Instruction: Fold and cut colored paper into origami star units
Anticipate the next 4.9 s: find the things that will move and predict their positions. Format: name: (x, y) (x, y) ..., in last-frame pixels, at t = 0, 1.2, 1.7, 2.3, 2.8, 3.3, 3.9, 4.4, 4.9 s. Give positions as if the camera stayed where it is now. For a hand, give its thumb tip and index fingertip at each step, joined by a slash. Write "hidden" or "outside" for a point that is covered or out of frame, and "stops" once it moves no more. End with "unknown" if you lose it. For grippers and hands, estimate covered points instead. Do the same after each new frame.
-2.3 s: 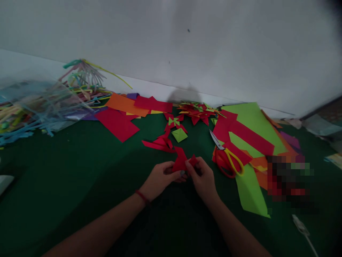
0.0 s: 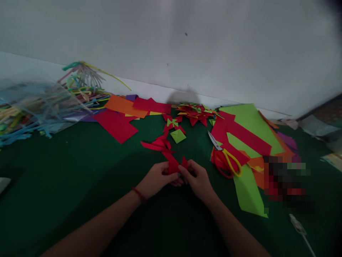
red folded paper star unit: (174, 163) (177, 168) (177, 171) (177, 172) (179, 165) (179, 165) (181, 166) (184, 165) (184, 166)
left hand: (182, 175)/(181, 172) (176, 164)/(175, 168) (176, 162)/(176, 166) (177, 167)/(175, 168) (177, 165)/(177, 166) (178, 169)/(180, 166) (182, 173)/(182, 170) (185, 179)/(185, 172) (181, 169)/(183, 172)
right hand: (181, 168)/(184, 174) (186, 171)/(181, 164) (186, 173)/(182, 175) (184, 175)/(179, 174) (183, 167)/(184, 165) (183, 166)/(186, 167) (184, 164)/(186, 168) (189, 161)/(190, 164) (189, 163)/(190, 166)

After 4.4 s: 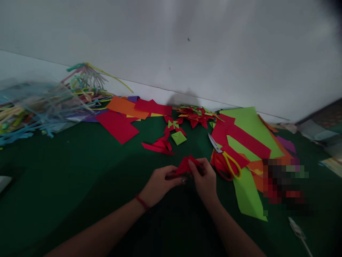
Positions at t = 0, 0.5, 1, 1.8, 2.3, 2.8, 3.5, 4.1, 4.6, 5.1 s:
red folded paper star unit: (185, 166) (185, 167) (183, 168) (180, 173) (183, 176) (183, 170) (192, 151) (199, 145) stops
flat red triangular folded paper: (156, 148) (156, 148) (156, 148) (156, 148) (156, 148) (156, 148) (156, 150) (174, 162) (174, 168) (174, 168)
left hand: (186, 180)/(185, 173) (182, 170)/(183, 173) (182, 171)/(182, 177) (185, 182)/(187, 180) (183, 172)/(185, 188) (179, 167)/(181, 184) (160, 151)/(162, 153) (167, 165)/(166, 164) (155, 139)/(158, 135) (179, 138)/(178, 133)
right hand: (190, 163)/(191, 165) (190, 165)/(190, 167) (187, 164)/(186, 167) (183, 171)/(184, 176) (185, 167)/(188, 174) (190, 163)/(189, 170) (197, 157)/(196, 153) (204, 155)/(205, 146) (214, 153)/(212, 149) (205, 159)/(210, 141)

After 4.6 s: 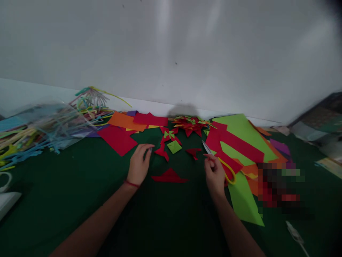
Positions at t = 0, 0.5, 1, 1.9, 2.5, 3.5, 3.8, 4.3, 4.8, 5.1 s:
red folded paper star unit: (193, 153) (193, 153) (195, 152) (200, 130) (199, 131) (196, 136) (200, 137) (197, 137) (198, 137) (200, 137)
green folded paper square: (174, 147) (175, 148) (176, 141) (172, 135) (177, 146) (175, 145) (178, 147) (174, 142) (175, 140) (174, 136)
red folded paper star unit: (162, 153) (161, 158) (158, 164) stops
left hand: (151, 149)/(154, 146) (174, 147)/(174, 142) (175, 142)/(171, 141) (170, 137)/(169, 138) (177, 143)/(177, 146) (176, 142)/(176, 145) (179, 145)/(178, 147) (174, 140)/(175, 142) (175, 139)/(176, 140) (174, 136)/(174, 136)
right hand: (206, 160)/(204, 156) (200, 166)/(203, 148) (196, 151)/(196, 151) (204, 132)/(206, 132) (199, 133)/(202, 131) (189, 138)/(188, 136) (191, 137)/(193, 135) (187, 142)/(192, 137) (188, 141)/(190, 137) (191, 140)/(192, 137)

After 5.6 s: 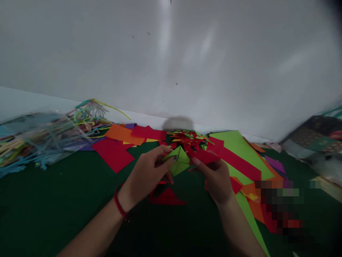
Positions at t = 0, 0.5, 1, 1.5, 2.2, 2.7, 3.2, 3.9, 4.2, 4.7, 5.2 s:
red folded paper star unit: (203, 158) (202, 162) (204, 162) (198, 163) (199, 160) (199, 162) (199, 164) (198, 163) (198, 164) (197, 173) (198, 168)
left hand: (175, 158)/(176, 156) (179, 163)/(179, 161) (182, 171)/(188, 163) (178, 168)/(183, 168) (176, 168)/(180, 166) stops
right hand: (193, 160)/(194, 156) (190, 164)/(189, 161) (192, 161)/(191, 158) (187, 163)/(185, 160) (191, 160)/(189, 158) (190, 162)/(190, 161) (189, 164)/(189, 162) (189, 165)/(189, 160) (190, 163)/(190, 161) (192, 170)/(191, 165) (190, 167)/(189, 164)

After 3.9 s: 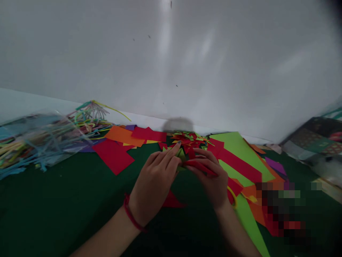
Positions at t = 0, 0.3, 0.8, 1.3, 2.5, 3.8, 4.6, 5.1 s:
red folded paper star unit: (199, 165) (198, 166) (198, 175) (198, 170) (193, 162) (188, 166) (195, 168) (196, 155)
left hand: (177, 166)/(180, 166) (178, 167)/(179, 167) (178, 168)/(181, 167) (177, 168)/(181, 167) (177, 168)/(180, 161) (178, 170)/(187, 152) (180, 169)/(182, 148) (173, 151)/(179, 148)
right hand: (190, 167)/(190, 162) (190, 165)/(191, 164) (193, 172)/(192, 167) (190, 169)/(189, 166) (187, 164)/(186, 161) (192, 166)/(188, 168) (187, 167)/(185, 167) (200, 166)/(194, 157)

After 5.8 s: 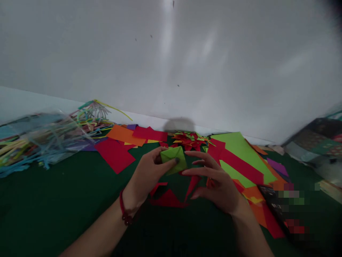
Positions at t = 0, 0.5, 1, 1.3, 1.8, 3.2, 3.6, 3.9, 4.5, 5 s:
red folded paper star unit: (192, 183) (193, 164) (194, 164) (192, 163) (193, 165) (192, 169) (189, 167) (192, 163) (192, 167) (194, 163)
green folded paper square: (174, 160) (177, 160) (177, 160) (176, 159) (177, 160) (176, 165) (173, 160) (179, 156) (180, 159) (182, 160)
left hand: (179, 158)/(177, 153) (180, 157)/(181, 155) (179, 157)/(179, 156) (178, 159)/(178, 159) (177, 160)/(178, 160) (177, 164)/(177, 162) (174, 157)/(174, 148) (179, 167)/(187, 160) (175, 167)/(182, 162) (177, 170)/(184, 165)
right hand: (190, 194)/(186, 175) (190, 165)/(191, 165) (190, 166)/(192, 166) (188, 165)/(187, 162) (189, 166)/(188, 164) (180, 173)/(187, 171) (185, 168)/(186, 169) (190, 163)/(191, 162) (188, 166)/(186, 166) (186, 165)/(190, 163)

